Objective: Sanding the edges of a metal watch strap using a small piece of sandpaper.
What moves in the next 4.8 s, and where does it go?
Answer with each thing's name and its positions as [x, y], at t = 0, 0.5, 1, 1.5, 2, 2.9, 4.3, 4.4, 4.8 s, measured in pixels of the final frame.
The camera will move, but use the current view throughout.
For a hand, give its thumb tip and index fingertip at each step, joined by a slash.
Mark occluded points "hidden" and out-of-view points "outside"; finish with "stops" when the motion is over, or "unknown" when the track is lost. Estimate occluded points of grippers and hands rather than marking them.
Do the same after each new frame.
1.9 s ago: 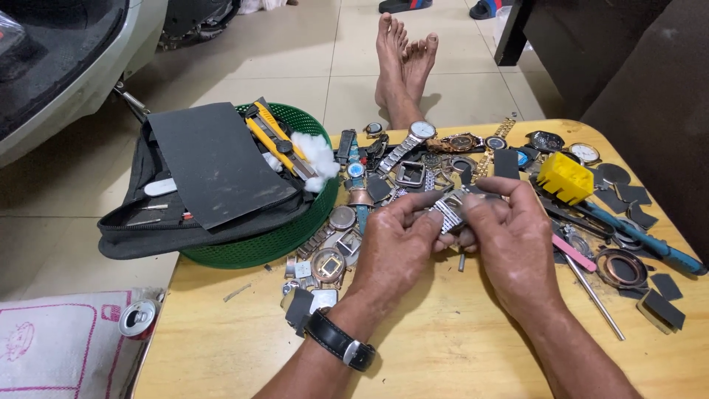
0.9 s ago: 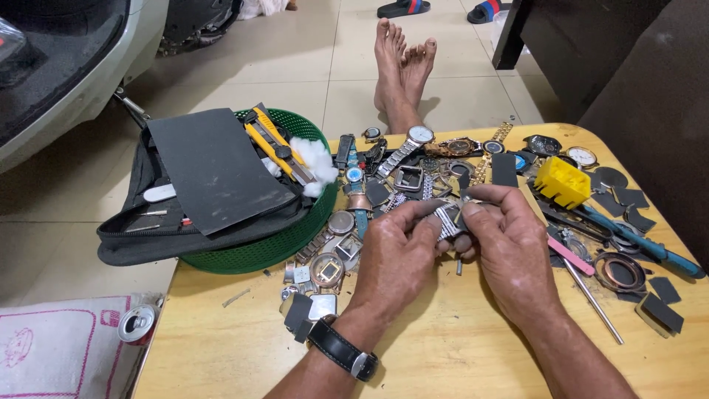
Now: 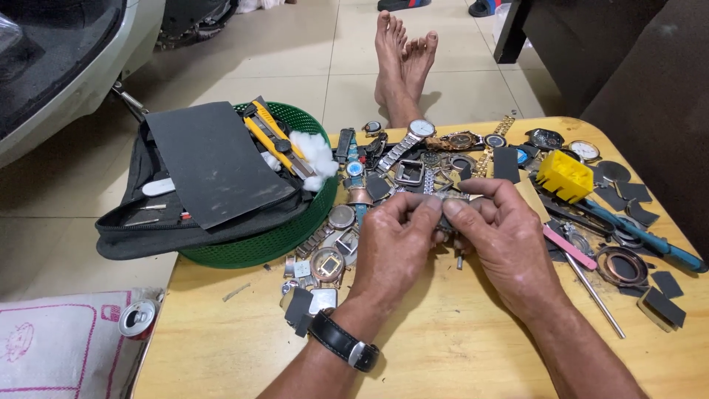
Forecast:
silver square-case watch with metal strap: [446, 211] [449, 213] [446, 210] [448, 207] [450, 214] [456, 217] [460, 224] [459, 223] [449, 207]
small dark piece of sandpaper: [452, 199] [463, 197] [465, 197] [464, 197] [462, 197] [480, 188] hidden hidden hidden
left hand: [433, 205]/[438, 209] [442, 218]/[441, 199] [437, 208]/[427, 201] [440, 213]/[438, 199] [446, 216]/[441, 207] [453, 221]/[440, 210] [445, 219]/[451, 217] [441, 219]/[448, 215] [437, 216]/[434, 210]
right hand: [449, 205]/[462, 187] [464, 200]/[473, 185] [464, 199]/[464, 188] [463, 205]/[472, 181] [465, 200]/[472, 188] [474, 195]/[487, 178] [464, 190]/[472, 185] [467, 192]/[474, 183] [459, 212]/[466, 183]

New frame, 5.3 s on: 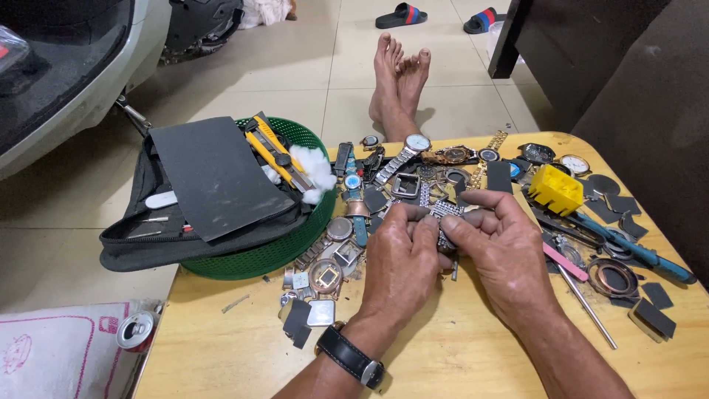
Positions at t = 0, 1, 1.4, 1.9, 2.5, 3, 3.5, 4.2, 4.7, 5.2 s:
silver square-case watch with metal strap: [444, 222] [445, 226] [451, 235] [446, 231] [441, 226] [446, 236] [447, 229] [445, 232] [446, 228] [443, 224]
small dark piece of sandpaper: hidden [465, 206] [450, 211] [457, 207] [465, 203] [450, 208] [461, 207] [454, 213] [458, 207] [448, 211]
left hand: [435, 225]/[434, 221] [429, 220]/[437, 221] [439, 225]/[452, 220] [438, 230]/[427, 205] [431, 217]/[430, 211] [438, 217]/[439, 213] [430, 226]/[440, 213] [430, 225]/[436, 208] [428, 222]/[427, 212] [425, 220]/[434, 209]
right hand: [453, 229]/[462, 195] [465, 207]/[470, 197] [453, 212]/[468, 199] [449, 215]/[456, 212] [447, 211]/[453, 227] [452, 211]/[462, 201] [463, 209]/[468, 202] [459, 217]/[471, 198] [462, 208]/[468, 197] [450, 214]/[471, 193]

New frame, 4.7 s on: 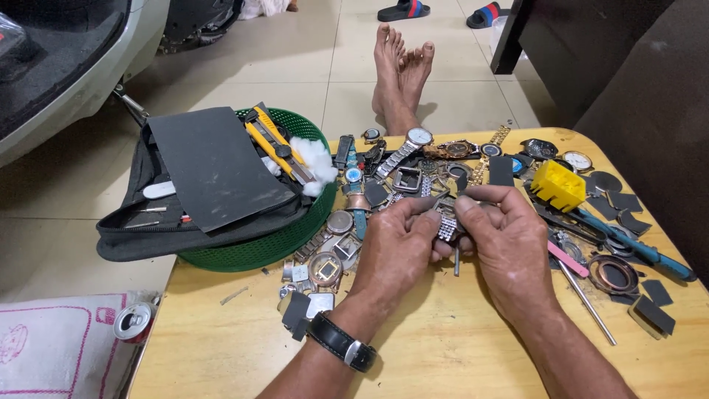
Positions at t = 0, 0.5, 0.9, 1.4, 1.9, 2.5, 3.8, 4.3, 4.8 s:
silver square-case watch with metal strap: [448, 222] [445, 218] [450, 219] [457, 230] [456, 235] [453, 228] [446, 228] [450, 224] [455, 234]
small dark piece of sandpaper: [460, 201] [450, 205] [467, 195] [461, 200] [455, 206] [457, 204] [455, 226] [465, 200] [454, 204]
left hand: [430, 216]/[429, 206] [427, 214]/[436, 203] [432, 220]/[442, 203] [436, 220]/[436, 195] [440, 224]/[433, 192] [439, 226]/[431, 191] [437, 225]/[432, 213] [445, 230]/[433, 203] [450, 242]/[425, 180]
right hand: [464, 202]/[471, 191] [452, 208]/[474, 187] [470, 197]/[477, 192] [460, 199]/[468, 192] [454, 209]/[462, 200] [460, 208]/[464, 196] [457, 214]/[456, 191] [463, 210]/[477, 185] [456, 212]/[459, 200]

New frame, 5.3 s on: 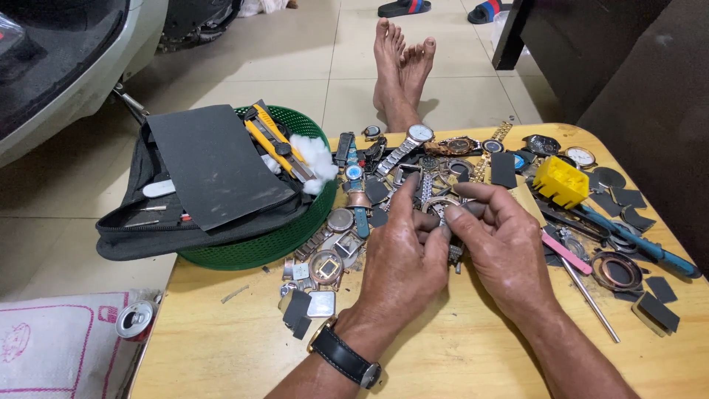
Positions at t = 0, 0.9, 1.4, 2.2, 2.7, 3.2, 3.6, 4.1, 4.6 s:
small dark piece of sandpaper: [452, 207] [462, 200] [464, 202] [462, 205] [470, 201] [465, 205] [450, 208] stops
left hand: [441, 232]/[411, 176] [438, 230]/[417, 182] [440, 222]/[440, 204] [440, 223]/[440, 212] [463, 232]/[451, 214] [443, 213]/[452, 218] [430, 216]/[449, 222] [427, 219]/[448, 226] [436, 222]/[439, 205]
right hand: [453, 218]/[459, 192] [463, 211]/[474, 188] [466, 202]/[471, 189] [457, 207]/[465, 195] [472, 192]/[474, 187] [470, 192]/[466, 192] [453, 205]/[458, 197] [452, 209]/[464, 188] [455, 217]/[457, 198]

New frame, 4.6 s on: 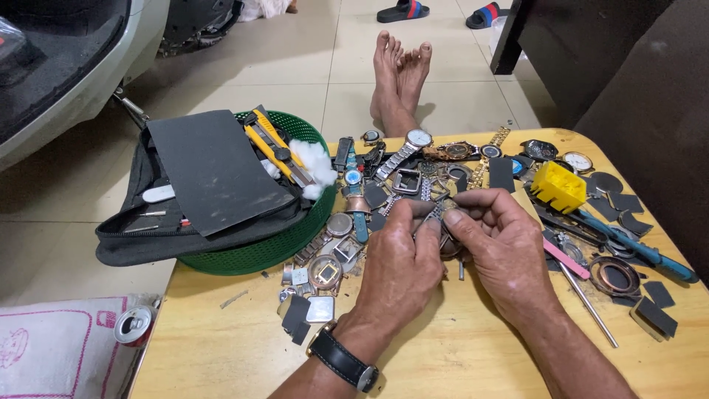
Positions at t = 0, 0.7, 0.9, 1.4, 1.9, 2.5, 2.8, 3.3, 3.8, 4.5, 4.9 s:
silver square-case watch with metal strap: [442, 225] [448, 230] [441, 230] [444, 216] [438, 217] [455, 232] [456, 240] [452, 235] [444, 226] [446, 221] [459, 239]
left hand: [434, 227]/[437, 210] [432, 223]/[428, 212] [425, 220]/[421, 214] [448, 226]/[447, 239] [417, 222]/[435, 207] [446, 231]/[450, 221] [449, 235]/[448, 223] [441, 230]/[450, 220] [430, 223]/[434, 201] [428, 220]/[434, 212] [447, 232]/[451, 228]
right hand: [453, 221]/[456, 202] [467, 206]/[475, 192] [453, 217]/[469, 191] [460, 203]/[461, 196] [457, 207]/[456, 207] [468, 202]/[470, 193] [463, 212]/[455, 199] [461, 218]/[466, 196] [456, 216]/[465, 197] [467, 209]/[479, 189] [467, 200]/[481, 192]

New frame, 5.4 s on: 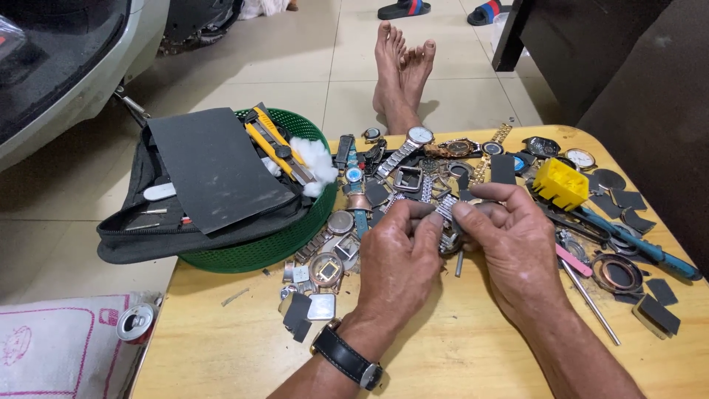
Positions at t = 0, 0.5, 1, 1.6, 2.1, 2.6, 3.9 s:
silver square-case watch with metal strap: [448, 221] [452, 224] [450, 227] [447, 222] [426, 209] [445, 217] [462, 242]
small dark piece of sandpaper: [460, 205] [464, 200] [457, 211] [465, 207] [455, 234] [456, 225] [460, 218]
left hand: [430, 219]/[435, 214] [434, 219]/[438, 216] [439, 228]/[439, 223] [437, 223]/[433, 210] [420, 205]/[415, 197] [435, 224]/[442, 213] [449, 234]/[459, 233]
right hand: [461, 207]/[477, 190] [468, 202]/[481, 191] [461, 218]/[468, 187] [474, 207]/[478, 193] [462, 223]/[467, 204] [463, 222]/[459, 204] [465, 207]/[477, 195]

